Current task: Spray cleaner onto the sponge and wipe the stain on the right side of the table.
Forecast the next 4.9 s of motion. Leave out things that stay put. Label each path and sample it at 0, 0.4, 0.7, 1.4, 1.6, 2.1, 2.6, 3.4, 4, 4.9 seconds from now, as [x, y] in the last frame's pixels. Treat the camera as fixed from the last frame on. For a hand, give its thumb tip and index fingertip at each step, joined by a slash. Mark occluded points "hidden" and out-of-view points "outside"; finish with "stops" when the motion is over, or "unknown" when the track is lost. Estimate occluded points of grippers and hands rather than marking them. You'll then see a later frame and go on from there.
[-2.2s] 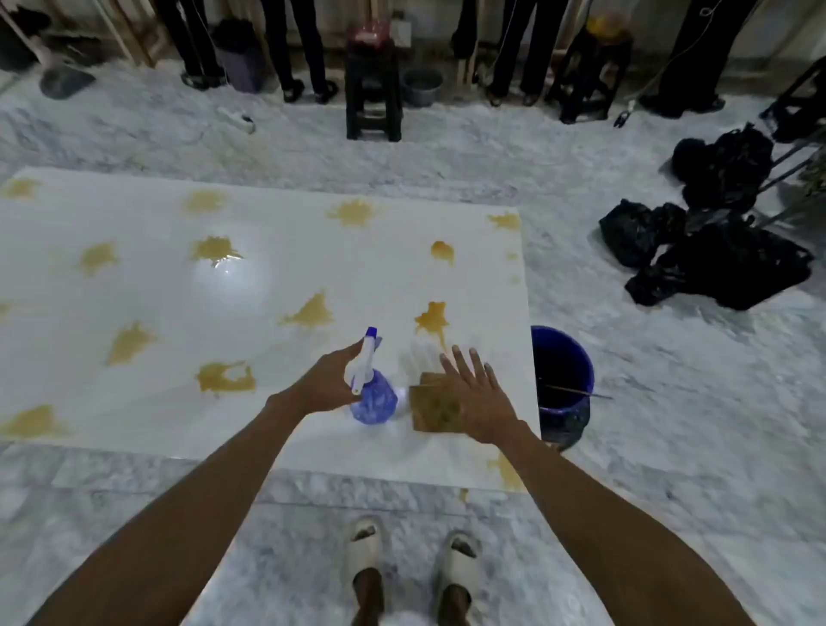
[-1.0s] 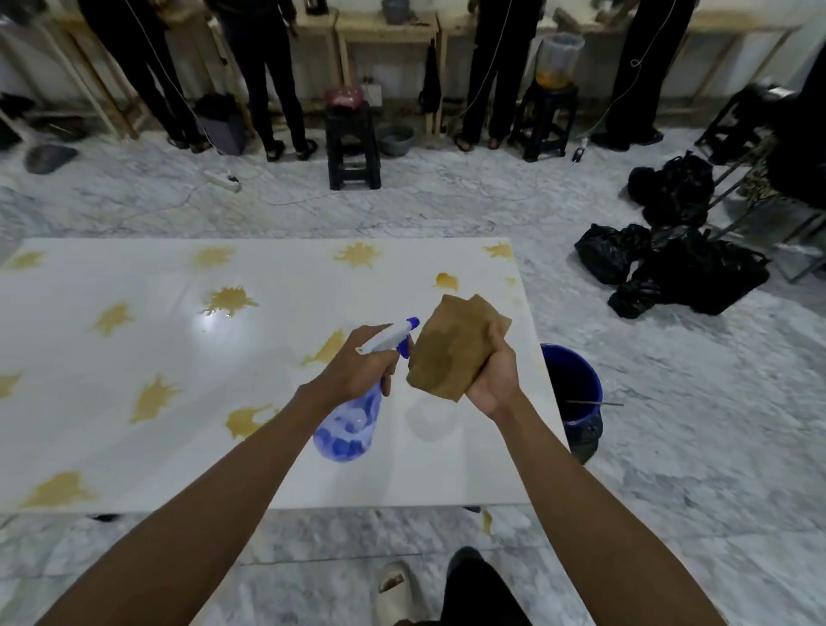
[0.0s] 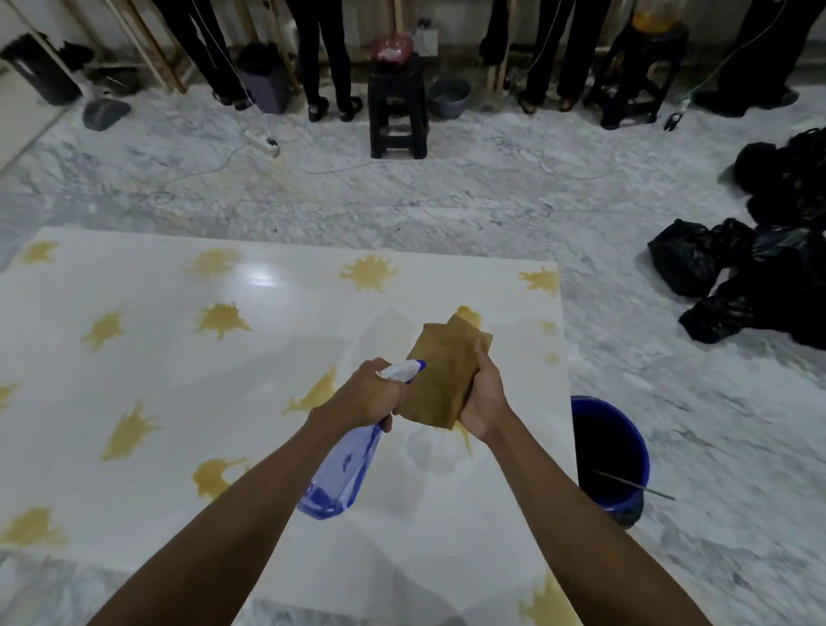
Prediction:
blue spray bottle with white nozzle: [351, 449] [360, 408] [359, 405] [294, 618] outside outside [130, 501] [190, 411] [127, 543] [131, 462]
brown folded sponge cloth: [444, 370] [465, 288] [470, 289] [445, 507] [415, 524] [259, 511] [249, 396] [347, 321] [310, 446] [294, 319]
left hand: [409, 375]/[392, 401] [388, 347]/[395, 361] [383, 348]/[390, 356] [346, 553]/[352, 551] [314, 561]/[314, 576] [185, 560]/[160, 599] [194, 412]/[171, 441] [225, 356]/[227, 366] [172, 479]/[184, 484] [169, 401]/[173, 413]
right hand: [480, 340]/[438, 349] [464, 282]/[461, 292] [444, 303]/[449, 283] [410, 525]/[421, 485] [428, 495]/[408, 484] [301, 483]/[263, 469] [281, 365]/[250, 367] [318, 341]/[328, 316] [274, 469]/[292, 434] [267, 316]/[291, 314]

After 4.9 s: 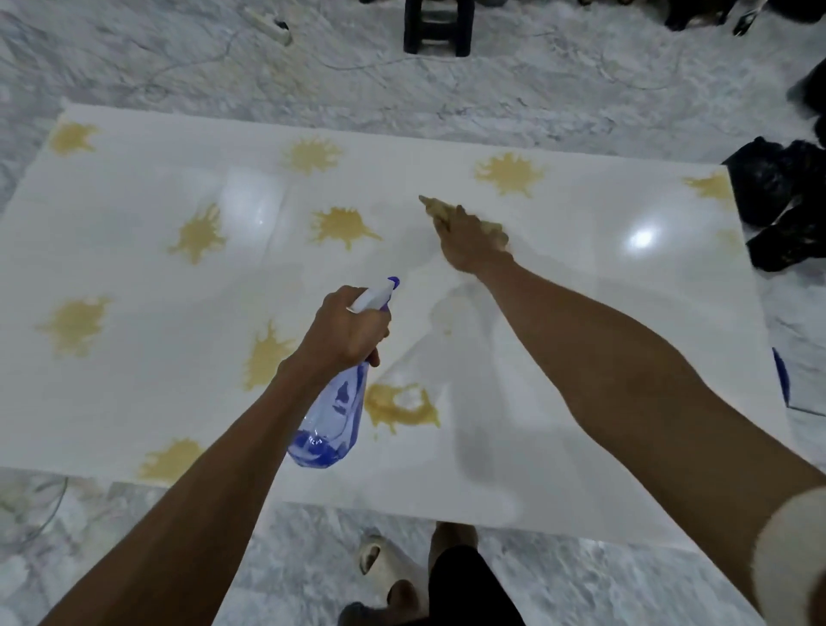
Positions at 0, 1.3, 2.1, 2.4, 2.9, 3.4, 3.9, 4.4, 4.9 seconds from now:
blue spray bottle with white nozzle: [342, 386] [171, 542] [205, 354] [230, 301] [226, 280] [189, 351] [101, 499] [95, 343] [109, 319]
brown folded sponge cloth: [462, 223] [352, 402] [327, 246] [338, 272] [345, 181] [344, 283] [327, 433] [298, 231] [306, 237]
left hand: [376, 314]/[375, 330] [248, 446]/[245, 465] [267, 253]/[252, 288] [270, 225]/[270, 247] [247, 214]/[252, 230] [226, 277]/[225, 296] [160, 425]/[166, 436] [141, 268]/[153, 282] [144, 256]/[164, 269]
right hand: [436, 217]/[444, 218] [400, 370]/[364, 357] [366, 198]/[324, 205] [347, 218]/[318, 244] [316, 197]/[321, 178] [313, 311]/[320, 279] [288, 446]/[314, 418] [295, 183]/[290, 206] [270, 259]/[279, 233]

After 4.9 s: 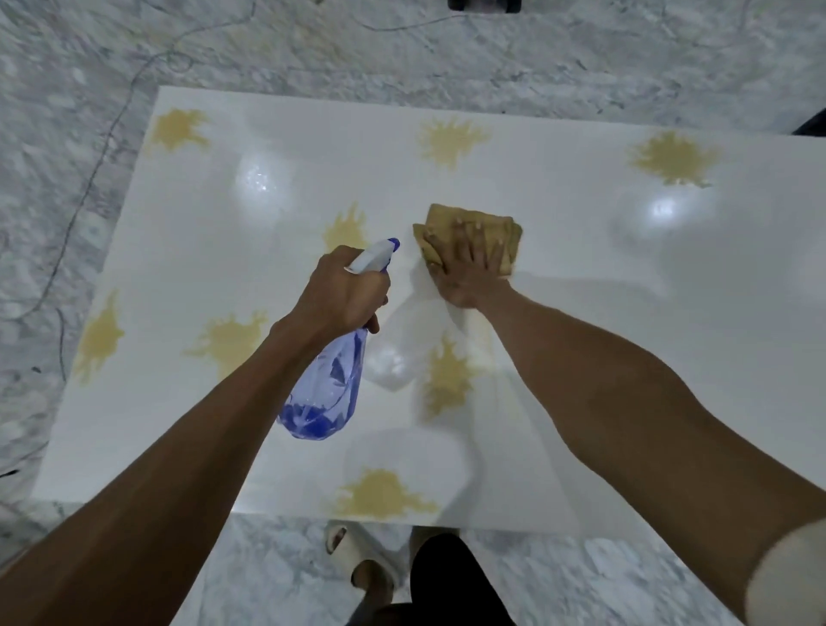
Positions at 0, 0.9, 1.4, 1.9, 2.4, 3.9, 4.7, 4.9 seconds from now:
blue spray bottle with white nozzle: [336, 354] [220, 616] [147, 524] [227, 336] [247, 263] [134, 330] [83, 493] [10, 555]
brown folded sponge cloth: [470, 239] [403, 444] [314, 339] [338, 270] [432, 157] [321, 120] [298, 390] [233, 416]
left hand: [376, 281]/[376, 291] [302, 536]/[306, 519] [215, 410]/[205, 427] [281, 238]/[279, 261] [278, 192]/[281, 207] [175, 235]/[177, 261] [129, 414]/[143, 423] [71, 464]/[81, 480]
right hand: [432, 265]/[434, 234] [460, 422]/[408, 400] [371, 307]/[321, 287] [364, 209]/[331, 231] [394, 166]/[404, 145] [300, 108]/[312, 113] [264, 415]/[278, 378] [234, 391]/[247, 374]

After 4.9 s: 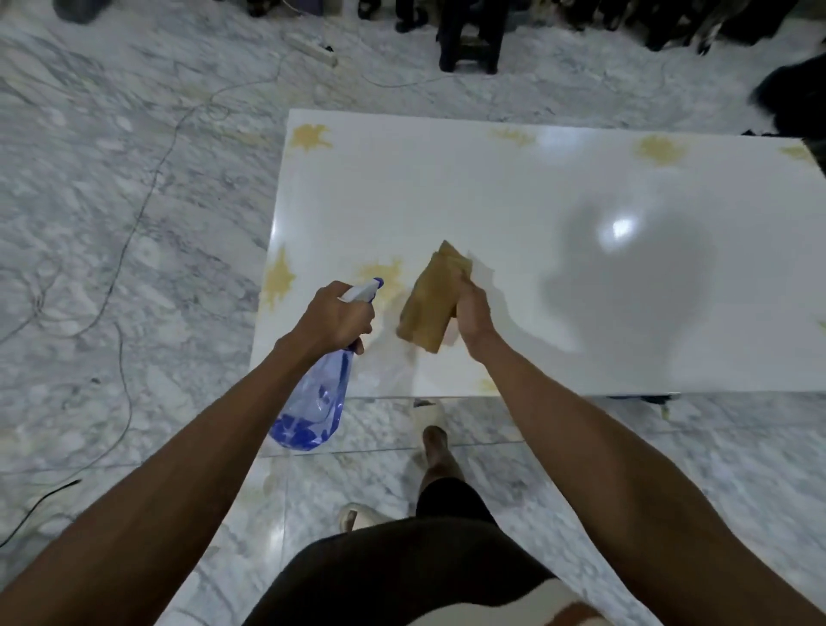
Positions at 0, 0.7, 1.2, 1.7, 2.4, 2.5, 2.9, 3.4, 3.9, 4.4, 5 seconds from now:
blue spray bottle with white nozzle: [323, 374] [292, 332] [318, 223] [300, 228] [265, 352] [261, 367] [226, 385] [183, 345] [214, 244] [249, 234] [202, 336]
brown folded sponge cloth: [434, 297] [376, 232] [405, 188] [389, 170] [382, 298] [380, 317] [352, 317] [295, 251] [299, 172] [324, 175] [346, 322]
left hand: [367, 306]/[361, 325] [333, 245]/[330, 266] [345, 153]/[346, 174] [318, 174]/[319, 191] [302, 284]/[306, 294] [298, 301]/[303, 307] [269, 311]/[277, 320] [223, 259]/[232, 273] [262, 156]/[258, 192] [288, 171]/[285, 185] [249, 271]/[246, 281]
right hand: [450, 267]/[435, 272] [408, 186]/[367, 199] [401, 146]/[390, 174] [362, 189]/[362, 170] [349, 325]/[348, 296] [347, 343]/[346, 314] [366, 267]/[349, 285] [333, 210]/[292, 218] [321, 123]/[285, 140] [317, 172]/[311, 173] [316, 345]/[321, 323]

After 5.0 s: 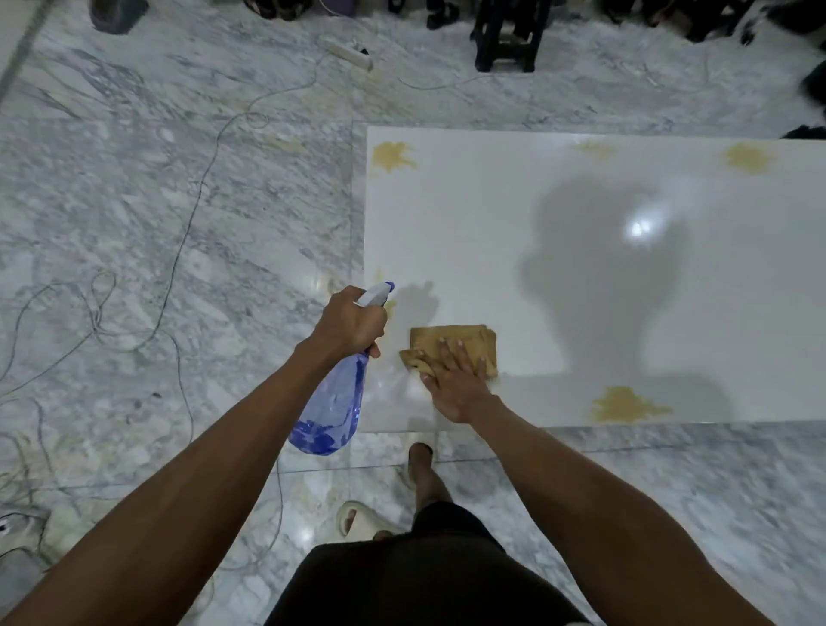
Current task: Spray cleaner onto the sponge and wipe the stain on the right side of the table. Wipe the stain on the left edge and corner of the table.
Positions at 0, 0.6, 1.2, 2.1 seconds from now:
blue spray bottle with white nozzle: [339, 378] [304, 356] [301, 253] [299, 176]
brown folded sponge cloth: [452, 351] [421, 250] [381, 161] [390, 129]
left hand: [381, 309]/[379, 321] [361, 255]/[358, 284] [342, 151]/[335, 180] [325, 127]/[324, 145]
right hand: [425, 375]/[423, 351] [473, 215]/[431, 213] [416, 116]/[376, 128] [367, 143]/[372, 126]

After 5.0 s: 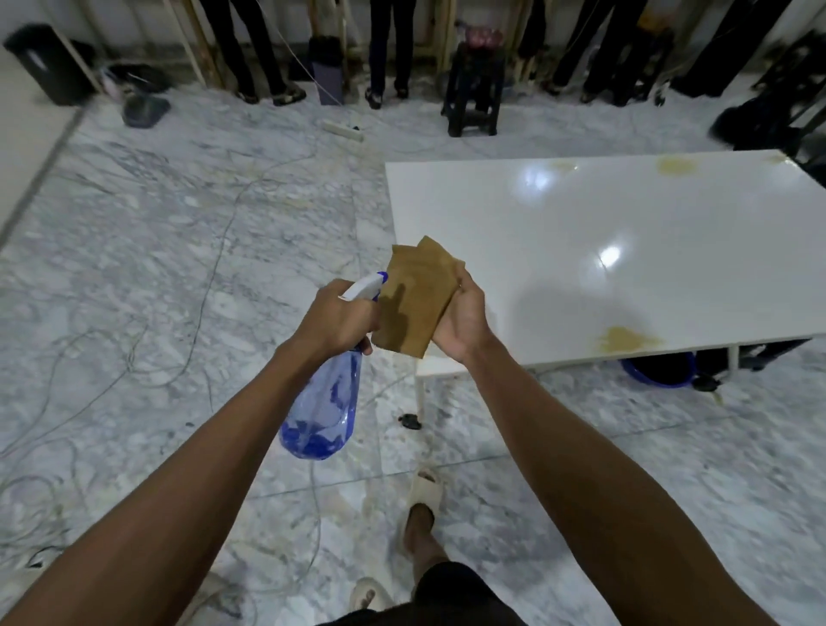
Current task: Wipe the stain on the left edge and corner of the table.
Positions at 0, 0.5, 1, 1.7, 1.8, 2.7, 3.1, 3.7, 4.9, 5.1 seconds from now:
blue spray bottle with white nozzle: [330, 376] [346, 261] [326, 208] [319, 214] [322, 217] [342, 274] [344, 343] [339, 422] [287, 426] [318, 400]
brown folded sponge cloth: [416, 297] [410, 193] [397, 209] [392, 171] [396, 175] [406, 221] [416, 272] [428, 355] [377, 313] [360, 296]
left hand: [377, 307]/[370, 323] [385, 182]/[379, 207] [351, 154]/[352, 170] [333, 182]/[332, 192] [337, 182]/[336, 194] [356, 237]/[350, 242] [358, 297]/[362, 306] [358, 363]/[357, 375] [319, 353]/[329, 359] [335, 329]/[342, 337]
right hand: [458, 262]/[420, 265] [445, 155]/[408, 160] [399, 167]/[386, 193] [378, 166]/[391, 157] [381, 165]/[398, 151] [391, 212]/[404, 193] [398, 264]/[411, 240] [407, 347]/[419, 314] [406, 279]/[374, 295] [383, 258]/[352, 281]

